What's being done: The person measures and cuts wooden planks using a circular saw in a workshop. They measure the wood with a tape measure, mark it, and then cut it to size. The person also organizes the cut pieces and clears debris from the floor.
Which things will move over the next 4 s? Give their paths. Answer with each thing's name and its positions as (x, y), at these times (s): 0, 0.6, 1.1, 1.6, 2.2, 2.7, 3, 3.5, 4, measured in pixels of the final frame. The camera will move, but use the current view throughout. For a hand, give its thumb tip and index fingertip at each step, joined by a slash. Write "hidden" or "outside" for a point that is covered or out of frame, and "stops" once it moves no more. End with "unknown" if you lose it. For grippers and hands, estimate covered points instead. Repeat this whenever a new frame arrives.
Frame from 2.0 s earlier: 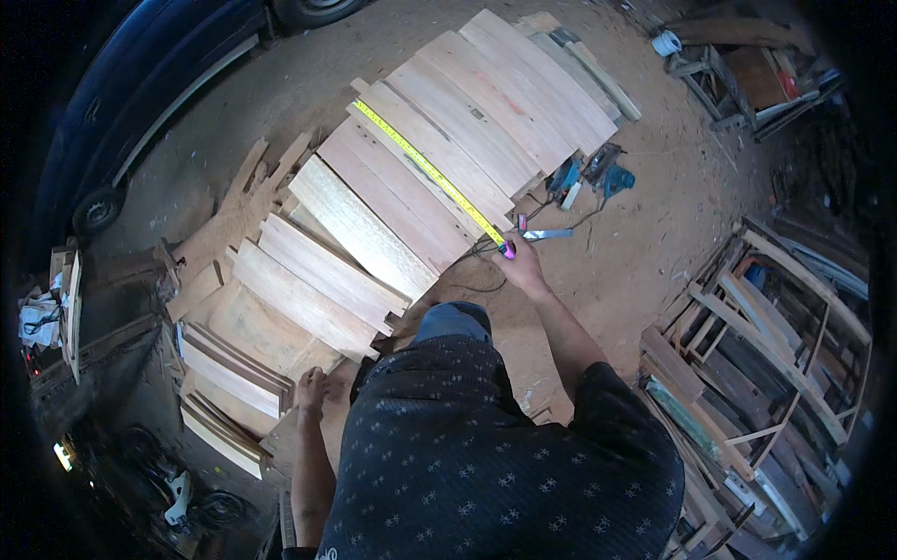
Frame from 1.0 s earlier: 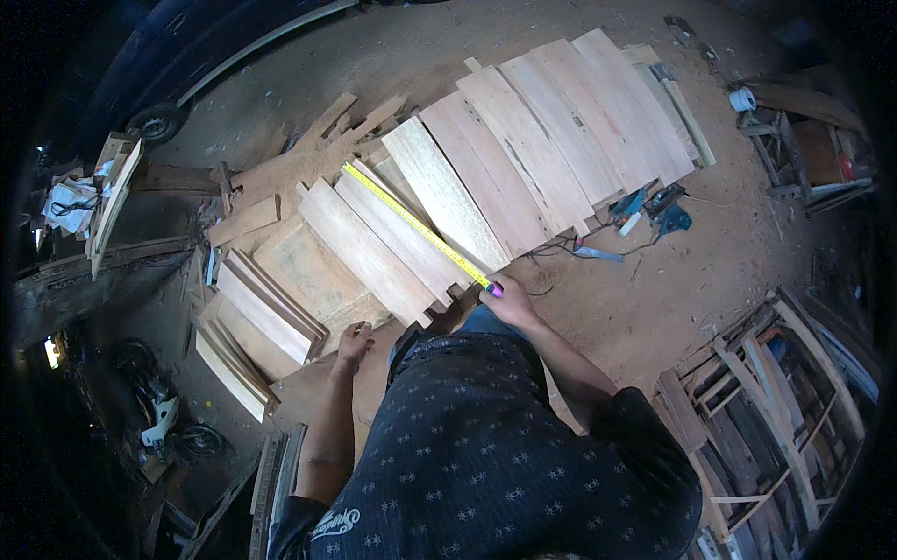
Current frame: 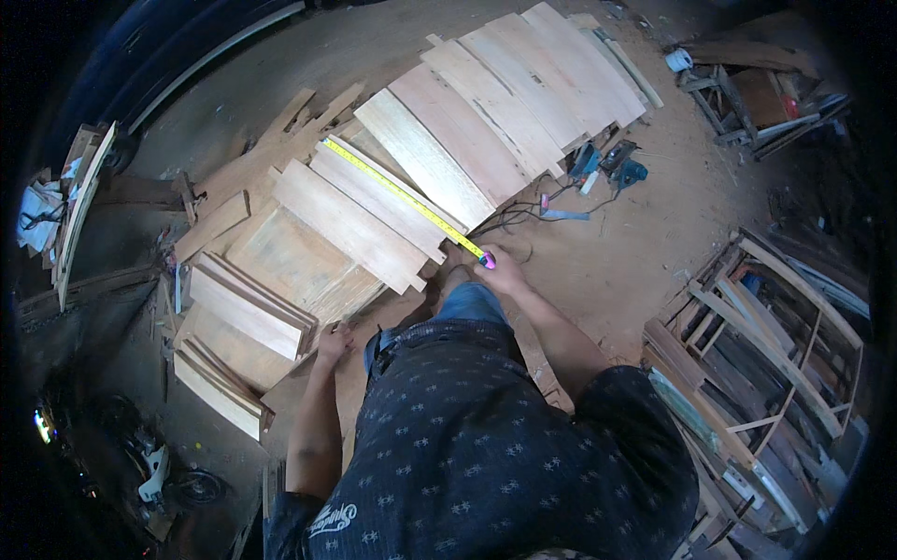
pink and blue tape measure: (488, 260) (489, 259) (489, 258) (487, 258) (487, 259) (484, 259) (424, 264) (383, 236) (374, 237)
left hand: (347, 321)/(346, 323) (351, 327)/(353, 330) (348, 320)/(350, 324) (345, 318)/(346, 321) (346, 317)/(348, 322) (349, 314)/(349, 318) (362, 265)/(374, 271) (340, 277)/(348, 286) (338, 296)/(347, 300)
right hand: (476, 268)/(482, 250) (478, 267)/(485, 248) (479, 267)/(486, 249) (478, 266)/(484, 249) (476, 267)/(484, 249) (472, 267)/(480, 247) (415, 273)/(425, 239) (382, 236)/(394, 214) (466, 203)/(473, 212)

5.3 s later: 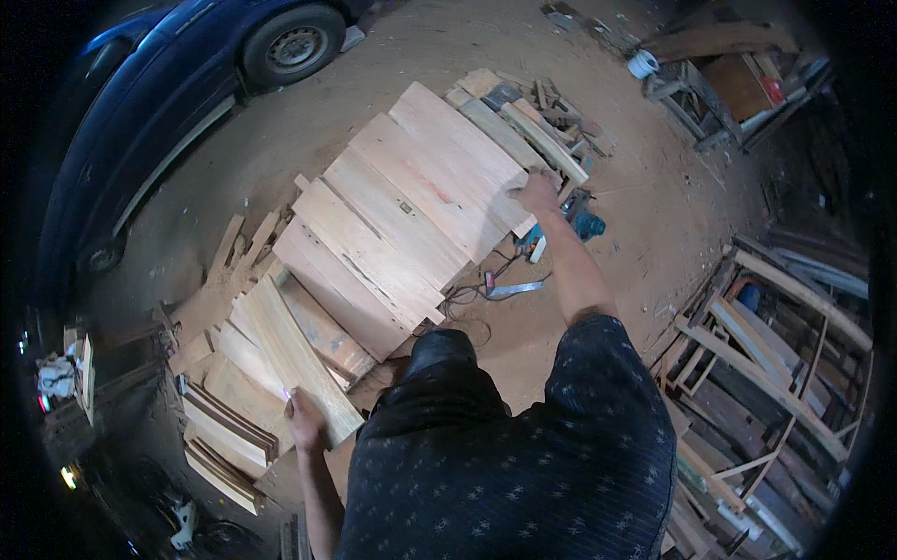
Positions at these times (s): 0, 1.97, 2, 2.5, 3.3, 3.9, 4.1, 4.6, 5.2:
pink and blue tape measure: (291, 396) (291, 396) (291, 396) (291, 396) (291, 396) (291, 396) (291, 396) (292, 395) (307, 354)
pale yellow plank: (297, 358) (258, 496) (259, 499) (254, 504) (216, 438) (207, 476) (217, 485) stops
plain pinkish plank: (462, 153) (225, 432) (225, 435) stops
left hand: (297, 392)/(305, 399) (280, 502)/(286, 496) (282, 506)/(288, 500) (278, 510)/(285, 505) (245, 443)/(238, 449) (236, 476)/(226, 484) (243, 486)/(235, 494) (255, 487)/(246, 493) (299, 461)/(297, 455)
right hand: (507, 195)/(534, 168) (262, 422)/(268, 403) (260, 426)/(266, 407) (247, 441)/(251, 426) (311, 371)/(316, 369) (326, 373)/(332, 373) (329, 369)/(335, 369) (316, 394)/(300, 367) (310, 360)/(315, 329)

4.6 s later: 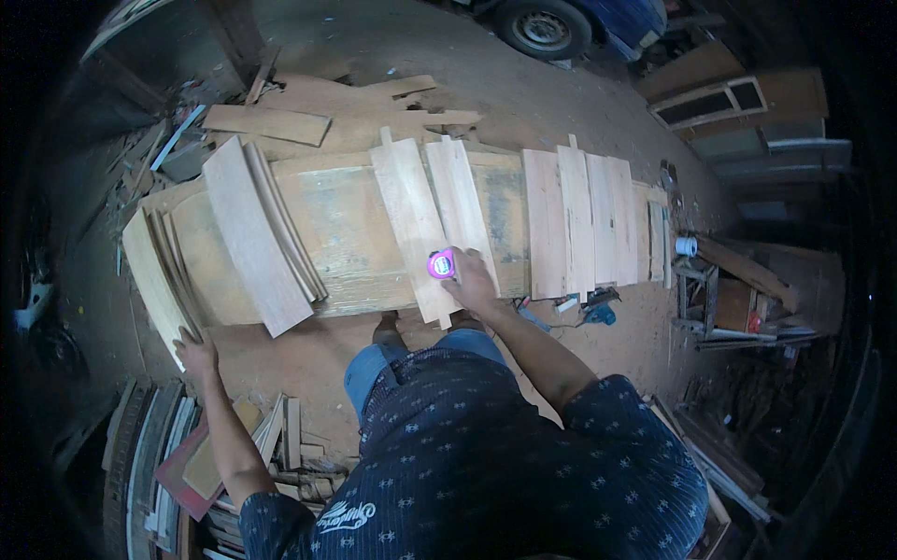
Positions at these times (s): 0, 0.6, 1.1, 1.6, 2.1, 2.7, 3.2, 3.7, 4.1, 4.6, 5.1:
pink and blue tape measure: (442, 265) (489, 245) (524, 250) (640, 253) stops
plank with dark knots: (601, 220) (601, 220) (601, 220) (601, 220) (601, 220) (596, 218) (610, 207) (582, 206) (518, 226) (497, 258) (493, 228)
left hand: (202, 328)/(178, 327) (332, 336)/(328, 328) (381, 336)/(372, 329) (479, 315)/(466, 308) (441, 332)/(427, 333) (429, 321)/(417, 318) (408, 347)/(397, 348) (482, 291)/(475, 290) (502, 261)/(486, 259) (489, 269)/(477, 263) (503, 253)/(478, 243)
right hand: (445, 282)/(455, 247) (471, 250)/(488, 231) (506, 254)/(518, 235) (629, 254)/(636, 254) (595, 279)/(595, 279) (584, 267)/(579, 273) (605, 236)/(595, 233) (593, 250)/(586, 240) (536, 272)/(524, 262) (531, 328)/(524, 296) (524, 280)/(519, 262)

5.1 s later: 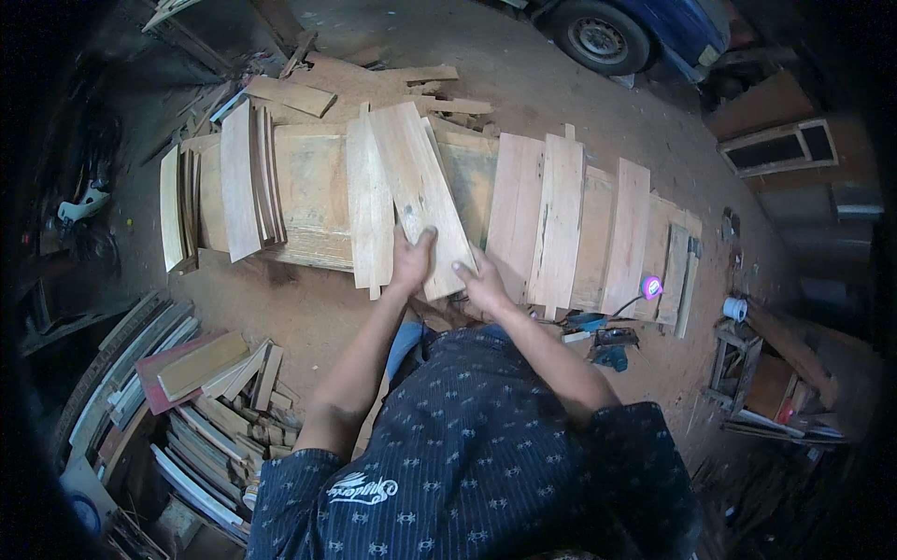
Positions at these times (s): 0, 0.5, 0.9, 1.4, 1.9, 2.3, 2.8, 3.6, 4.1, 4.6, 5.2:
plank with dark knots: (422, 200) (427, 199) (423, 199) (458, 220) (435, 204) (425, 203) (423, 182) (422, 192) (419, 194) (418, 198) (423, 201)
wide pale plank with tenons: (367, 206) (367, 206) (367, 206) (367, 206) (366, 201) (373, 204) (391, 222) (487, 218) (495, 221) (485, 218) (498, 211)
stack of notched planks: (429, 195) (429, 195) (429, 195) (429, 195) hidden hidden hidden hidden (453, 244) (439, 212) hidden
left hand: (432, 229)/(416, 218) (434, 242)/(415, 236) (450, 250)/(418, 253) (382, 261)/(393, 247) (372, 256)/(341, 245) (375, 270)/(367, 267) (392, 292)/(398, 290) (450, 228)/(423, 234) (434, 231)/(406, 223) (418, 245)/(398, 233) (432, 244)/(413, 223)
right hand: (454, 264)/(460, 247) (456, 261)/(466, 243) (512, 285)/(520, 279) (516, 254)/(533, 218) (443, 232)/(459, 213) (444, 244)/(462, 223) (396, 249)/(407, 247) (496, 266)/(511, 248) (501, 264)/(508, 254) (485, 257)/(493, 251) (517, 252)/(536, 248)

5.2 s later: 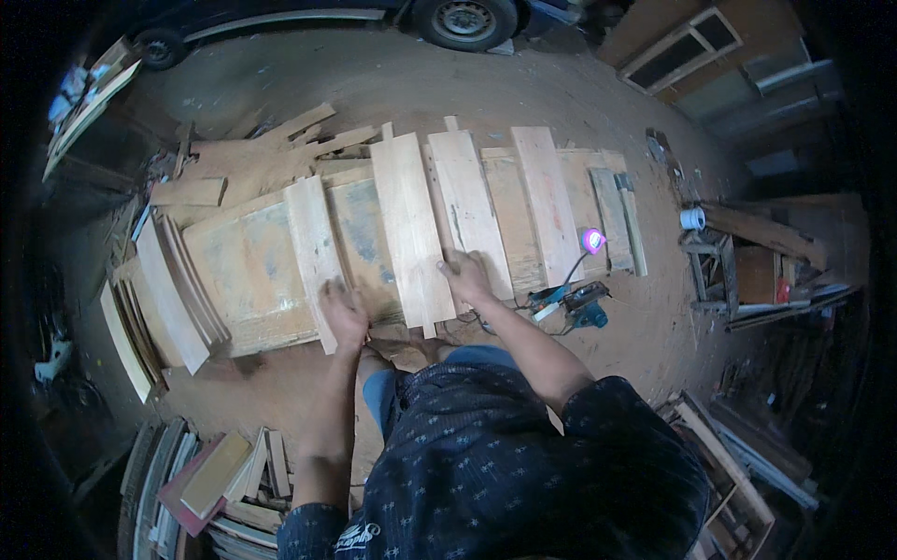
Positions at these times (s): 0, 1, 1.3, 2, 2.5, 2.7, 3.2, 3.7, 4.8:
wide pale plank with tenons: (412, 230) (393, 237) (389, 234) (311, 299) (260, 348) (256, 355) hidden hidden (219, 438)
tenoned plank with dark streak: (469, 213) (432, 220) (414, 226) (287, 249) (225, 279) (224, 269) (246, 305) (259, 329) (177, 388)
wide pink plank: (436, 203) hidden hidden (420, 231) (387, 237) (329, 249) (324, 261) (324, 261) (319, 255)
pink plank with red mark: (549, 204) (549, 204) (549, 204) (549, 204) (549, 204) (549, 204) (551, 199) (560, 204) (178, 291)
left hand: (358, 289)/(333, 276) (403, 248)/(398, 265) (404, 252)/(382, 264) (277, 291)/(268, 292) (233, 331)/(234, 332) (228, 332)/(231, 332) (240, 361)/(243, 361) (257, 381)/(260, 389) (213, 431)/(217, 431)
right hand: (442, 264)/(460, 252) (453, 260)/(460, 257) (426, 276)/(437, 263) (420, 277)/(455, 245) (371, 293)/(406, 253) (326, 316)/(353, 277) (519, 250)/(552, 228) (558, 226)/(532, 230) (295, 294)/(315, 249)

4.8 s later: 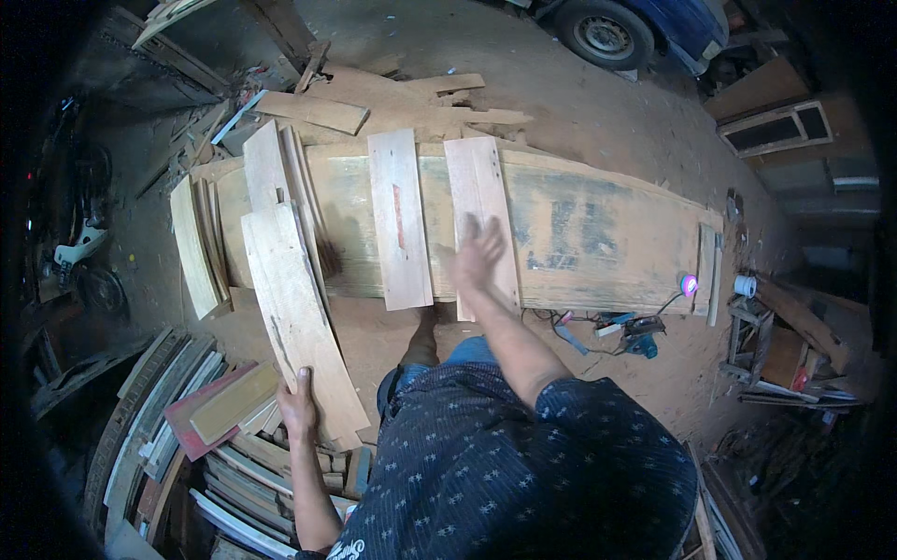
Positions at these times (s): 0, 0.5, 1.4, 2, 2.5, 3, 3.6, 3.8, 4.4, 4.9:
pink and blue tape measure: (688, 284) (688, 284) (688, 284) (688, 284) (688, 284) (688, 284) (628, 265) (594, 272) (635, 330) (612, 328)
plank with dark knots: (549, 253) (549, 253) (405, 212) stops
wide pale plank with tenons: (334, 385) (314, 370) hidden hidden hidden (509, 188) (519, 177) stops
tenoned plank with dark streak: (292, 319) (273, 293) (281, 289) (352, 233) (444, 216) (490, 226) (504, 225) stops
wide pink plank: (481, 221) (425, 224) hidden hidden hidden hidden hidden hidden hidden hidden
stack of notched planks: hidden hidden (477, 228) (491, 223) (567, 232) (582, 232) stops
left hand: (304, 371)/(303, 371) (281, 350)/(281, 351) (282, 341)/(282, 343) (346, 274)/(338, 273) (447, 243)/(432, 252) (486, 254)/(473, 260) (571, 265)/(573, 270) (574, 252)/(579, 260) (427, 219)/(432, 216) (569, 310)/(567, 291)
right hand: (438, 250)/(476, 214) (395, 247)/(437, 214) (389, 237)/(414, 213) (477, 257)/(514, 228) (555, 263)/(589, 240) (628, 256)/(654, 244) (630, 254)/(622, 239) (588, 257)/(582, 239) (621, 317)/(613, 314) (608, 318)/(606, 312)

